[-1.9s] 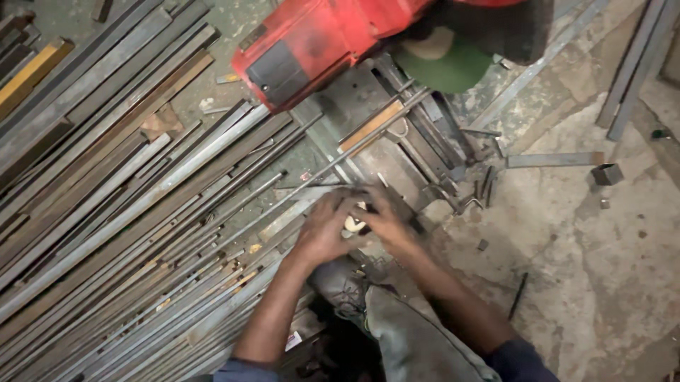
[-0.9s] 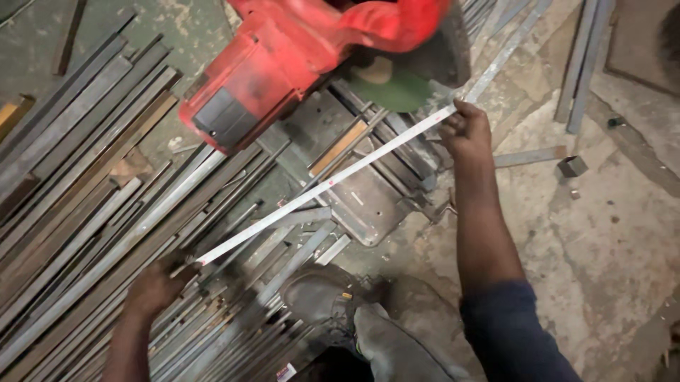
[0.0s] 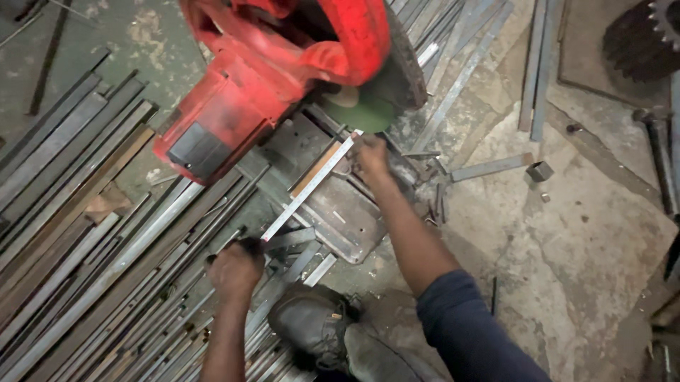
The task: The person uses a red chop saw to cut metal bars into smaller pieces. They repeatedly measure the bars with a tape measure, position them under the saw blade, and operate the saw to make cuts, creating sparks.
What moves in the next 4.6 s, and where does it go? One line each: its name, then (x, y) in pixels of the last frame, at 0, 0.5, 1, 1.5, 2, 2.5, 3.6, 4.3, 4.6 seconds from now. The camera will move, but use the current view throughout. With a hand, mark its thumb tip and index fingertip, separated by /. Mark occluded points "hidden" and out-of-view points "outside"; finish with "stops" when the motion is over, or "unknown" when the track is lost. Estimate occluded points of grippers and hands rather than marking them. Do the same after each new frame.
small white tape measure: (251, 247) (245, 251) (238, 255) (233, 263) (238, 260) (238, 257) (275, 301) (323, 269) (263, 273)
small white chalk stick: (339, 218) (339, 218) (333, 219) (276, 231) (266, 235) hidden (379, 233) stops
left hand: (260, 247)/(247, 254) (260, 251)/(246, 252) (233, 257)/(234, 262) (223, 269)/(224, 269) (232, 267)/(231, 268) (238, 263)/(232, 268) (286, 293)/(262, 268) (332, 247)/(308, 222) (270, 254)/(261, 238)
right hand: (353, 135)/(351, 144) (349, 166)/(351, 164) (336, 225)/(339, 218) (284, 231)/(279, 224) (278, 232)/(276, 230) (297, 236)/(295, 236) (441, 163)/(424, 165) (365, 245)/(357, 237) (270, 261)/(275, 241)

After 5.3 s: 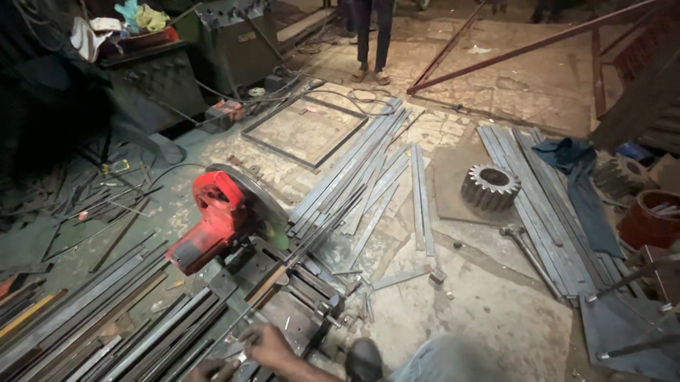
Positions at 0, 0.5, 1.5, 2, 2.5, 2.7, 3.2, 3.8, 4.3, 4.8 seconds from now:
small white tape measure: (232, 366) (237, 371) (248, 380) (233, 381) outside outside (274, 375) (292, 319) (269, 340) (269, 340)
long thin metal rod: (236, 322) (236, 322) (236, 322) (236, 322) (236, 322) (236, 322) (236, 322) (165, 329) (161, 351) (167, 339)
left hand: (237, 362)/(238, 352) (237, 368)/(236, 363) (243, 378)/(237, 379) (243, 376)/(236, 381) (226, 367)/(222, 368) (230, 374)/(226, 375) (209, 372)/(195, 367) outside outside (178, 381)/(176, 381)
right hand: (246, 351)/(241, 341) (248, 359)/(243, 353) (255, 373)/(247, 363) (246, 367)/(246, 342) outside/(226, 376) outside/(230, 373) (269, 375)/(283, 360) (299, 328)/(305, 311) (295, 347)/(299, 328) unknown

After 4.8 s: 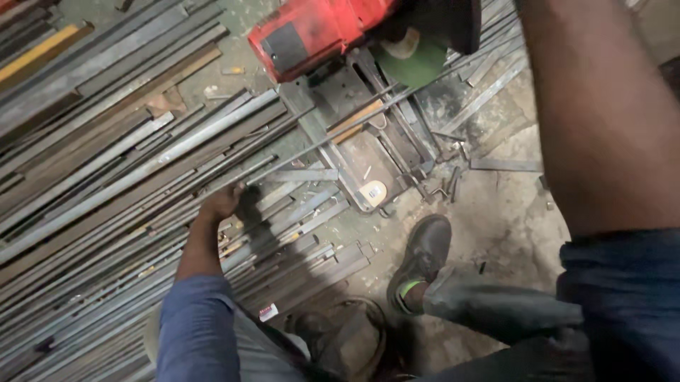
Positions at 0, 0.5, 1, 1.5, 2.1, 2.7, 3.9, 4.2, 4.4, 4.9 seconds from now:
long thin metal rod: (266, 172) (254, 174) (257, 174) (261, 173) (259, 178) (261, 178) (265, 180) (268, 172) (285, 164) hidden
red chop saw: (340, 23) (344, 24) (363, 62) (375, 71) (381, 72) (383, 75) (388, 80) (396, 69) (403, 66) (397, 72)

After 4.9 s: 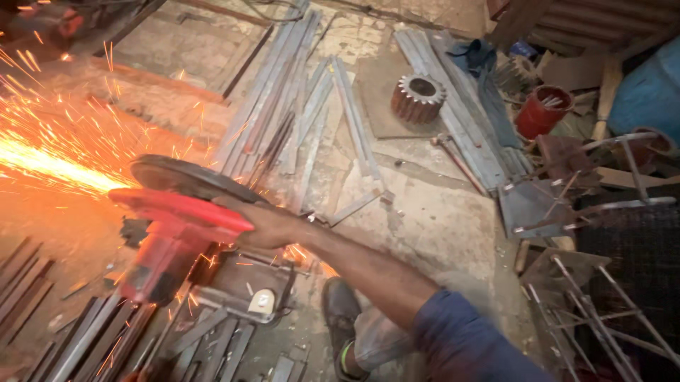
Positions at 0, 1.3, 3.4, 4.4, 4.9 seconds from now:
small white tape measure: (261, 302) (261, 302) (261, 302) (231, 364) (218, 373)
long thin metal rod: hidden (150, 366) (160, 373) outside outside
red chop saw: (178, 228) (188, 227) (114, 210) stops
right hand: (237, 242)/(215, 200) (255, 242)/(230, 203) (126, 216)/(120, 178) (219, 359)/(214, 353) (211, 370)/(212, 380)

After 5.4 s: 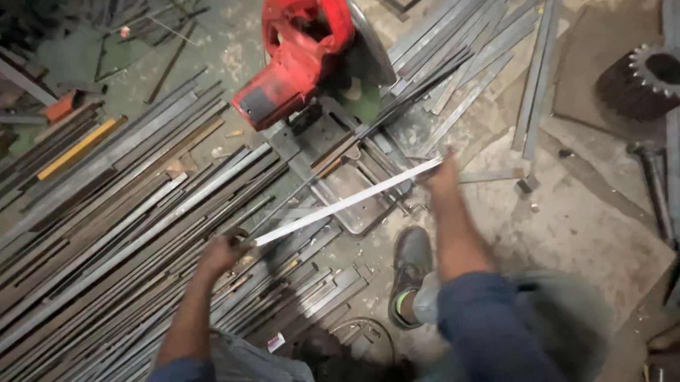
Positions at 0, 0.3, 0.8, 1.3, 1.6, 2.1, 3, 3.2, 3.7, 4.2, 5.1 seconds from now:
small white tape measure: (242, 245) (234, 227) (281, 187) (286, 183) (280, 184) (269, 198) (265, 197) (265, 198) (267, 199) (270, 198) (305, 229)
small white chalk stick: (345, 207) (345, 207) (357, 208) (357, 206) (341, 199) (343, 200) (309, 176) (308, 175) (308, 175) hidden hidden
left hand: (253, 246)/(244, 235) (245, 235)/(242, 231) (288, 193)/(282, 195) (294, 189)/(287, 192) (289, 190)/(283, 193) (272, 202)/(269, 200) (269, 199)/(271, 202) (271, 200)/(272, 201) (278, 200)/(274, 201) (272, 200)/(275, 202) (320, 223)/(309, 212)
right hand: (453, 141)/(427, 144) (464, 135)/(450, 145) (349, 203)/(353, 194) (349, 204)/(355, 194) (344, 204)/(348, 192) (348, 205)/(351, 200) (315, 181)/(313, 177) (315, 180)/(313, 176) (314, 179)/(315, 177) (343, 190)/(344, 187) (384, 194)/(377, 196)

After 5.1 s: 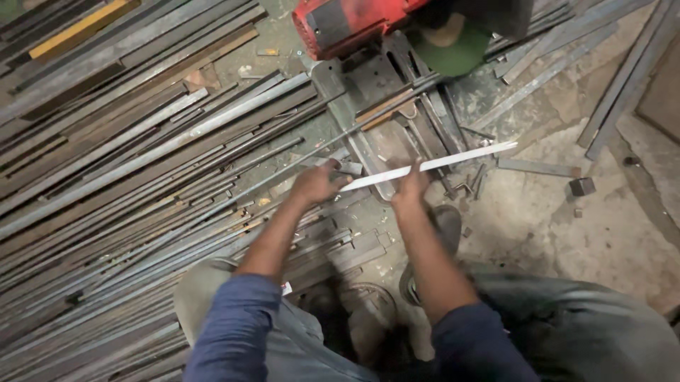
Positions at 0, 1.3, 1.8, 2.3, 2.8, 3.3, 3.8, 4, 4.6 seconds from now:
small white tape measure: (333, 185) (399, 186) (395, 177) stops
long thin metal rod: (266, 181) (243, 193) (273, 162) (285, 154) (286, 151) stops
red chop saw: (377, 15) (377, 15) (377, 15) outside (405, 47) (405, 53) (404, 54) (403, 56) (405, 45)
left hand: (351, 182)/(338, 166) (220, 207)/(217, 206) (270, 163)/(271, 160) (276, 150)/(276, 155) (279, 150)/(277, 150) (280, 154)/(276, 151) (292, 155)/(281, 151) stops
right hand: (419, 160)/(409, 160) (388, 193)/(405, 173) (469, 85)/(479, 77) outside (468, 89)/(471, 26) (469, 97)/(478, 25) (471, 98)/(480, 29) (467, 102)/(476, 31) (462, 80)/(467, 19)

